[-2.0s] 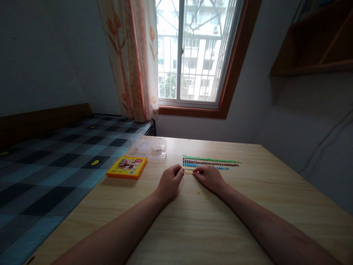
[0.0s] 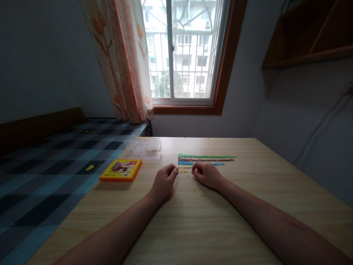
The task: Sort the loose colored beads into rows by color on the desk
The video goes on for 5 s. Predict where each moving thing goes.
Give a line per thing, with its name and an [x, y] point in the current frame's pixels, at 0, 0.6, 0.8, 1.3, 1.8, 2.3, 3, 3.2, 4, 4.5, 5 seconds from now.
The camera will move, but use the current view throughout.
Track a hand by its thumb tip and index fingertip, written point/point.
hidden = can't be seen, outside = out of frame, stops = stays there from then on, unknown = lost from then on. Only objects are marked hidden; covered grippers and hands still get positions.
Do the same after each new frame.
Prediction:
small yellow bead: [194, 191] [194, 191] [194, 191] [194, 191] [194, 191] [194, 191] [194, 189] [193, 189] [193, 179] [193, 175] [193, 175]
right hand: [194, 172]/[194, 173] [196, 178]/[187, 178] [197, 174]/[189, 174] [198, 172]/[191, 173] [199, 170]/[193, 171] [206, 195]/[205, 193] [197, 188]/[194, 189] [197, 188]/[193, 189] [195, 178]/[193, 179] stops

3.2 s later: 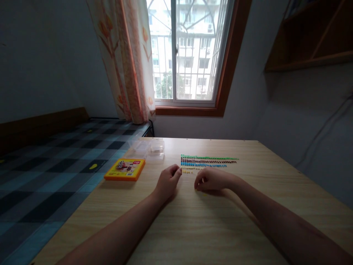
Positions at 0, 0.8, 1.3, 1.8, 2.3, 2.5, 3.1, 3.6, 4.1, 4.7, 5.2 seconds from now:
small yellow bead: [196, 189] [195, 179] [196, 176] [195, 176] [195, 175] [195, 175] [194, 174] [195, 175] stops
small yellow bead: [204, 196] [204, 196] [204, 196] [204, 196] [204, 196] [204, 196] [204, 196] [204, 196] [204, 196] [203, 189] [201, 189]
right hand: [199, 189]/[195, 189] [198, 179]/[195, 180] [199, 176]/[196, 177] [198, 176]/[195, 178] [197, 175]/[195, 176] [197, 175]/[195, 176] [197, 175]/[195, 176] [197, 175]/[195, 176] [199, 180]/[199, 180] [205, 189]/[205, 186] [203, 191]/[205, 187]

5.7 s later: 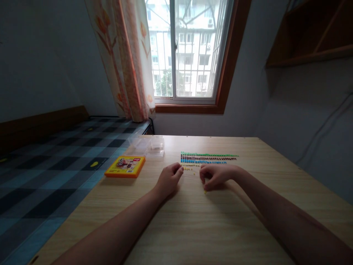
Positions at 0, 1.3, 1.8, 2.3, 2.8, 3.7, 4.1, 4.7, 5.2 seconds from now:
small yellow bead: [204, 188] [196, 170] stops
small yellow bead: [205, 194] [205, 194] [205, 194] [205, 194] [205, 194] [205, 192] [202, 189] [201, 187] [199, 184]
right hand: [207, 190]/[206, 185] [197, 170]/[195, 172] [197, 169]/[195, 171] [195, 168]/[194, 169] [197, 169]/[194, 170] [207, 193]/[204, 192] [205, 190]/[204, 191] [204, 190]/[202, 189] [201, 186]/[200, 186]

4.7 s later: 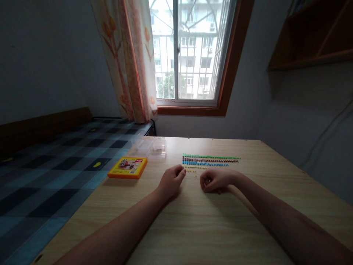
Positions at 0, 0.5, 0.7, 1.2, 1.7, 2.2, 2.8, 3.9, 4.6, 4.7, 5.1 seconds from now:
small yellow bead: [203, 189] [201, 186] [201, 186] [201, 186] [201, 184] [201, 184] [201, 183] stops
right hand: [206, 192]/[204, 191] [203, 188]/[202, 188] [203, 188]/[202, 187] [203, 188]/[202, 187] [205, 186]/[202, 186] [205, 186]/[202, 185] [205, 185]/[201, 185] [203, 182]/[200, 183] stops

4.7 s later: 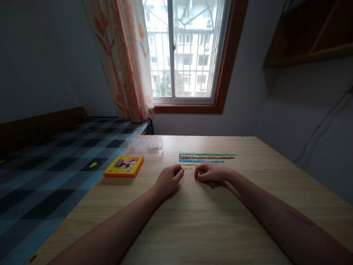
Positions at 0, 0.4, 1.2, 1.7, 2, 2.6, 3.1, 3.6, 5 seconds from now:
small yellow bead: [196, 179] [196, 179] [195, 178] [195, 178] [196, 176] [197, 181] [196, 174] [198, 163] [195, 165]
right hand: [198, 180]/[196, 181] [198, 179]/[196, 180] [198, 179]/[196, 180] [198, 179]/[196, 179] [199, 178]/[196, 177] [198, 182]/[198, 180] [197, 174]/[196, 177] [202, 164]/[197, 164] [200, 167]/[193, 166]

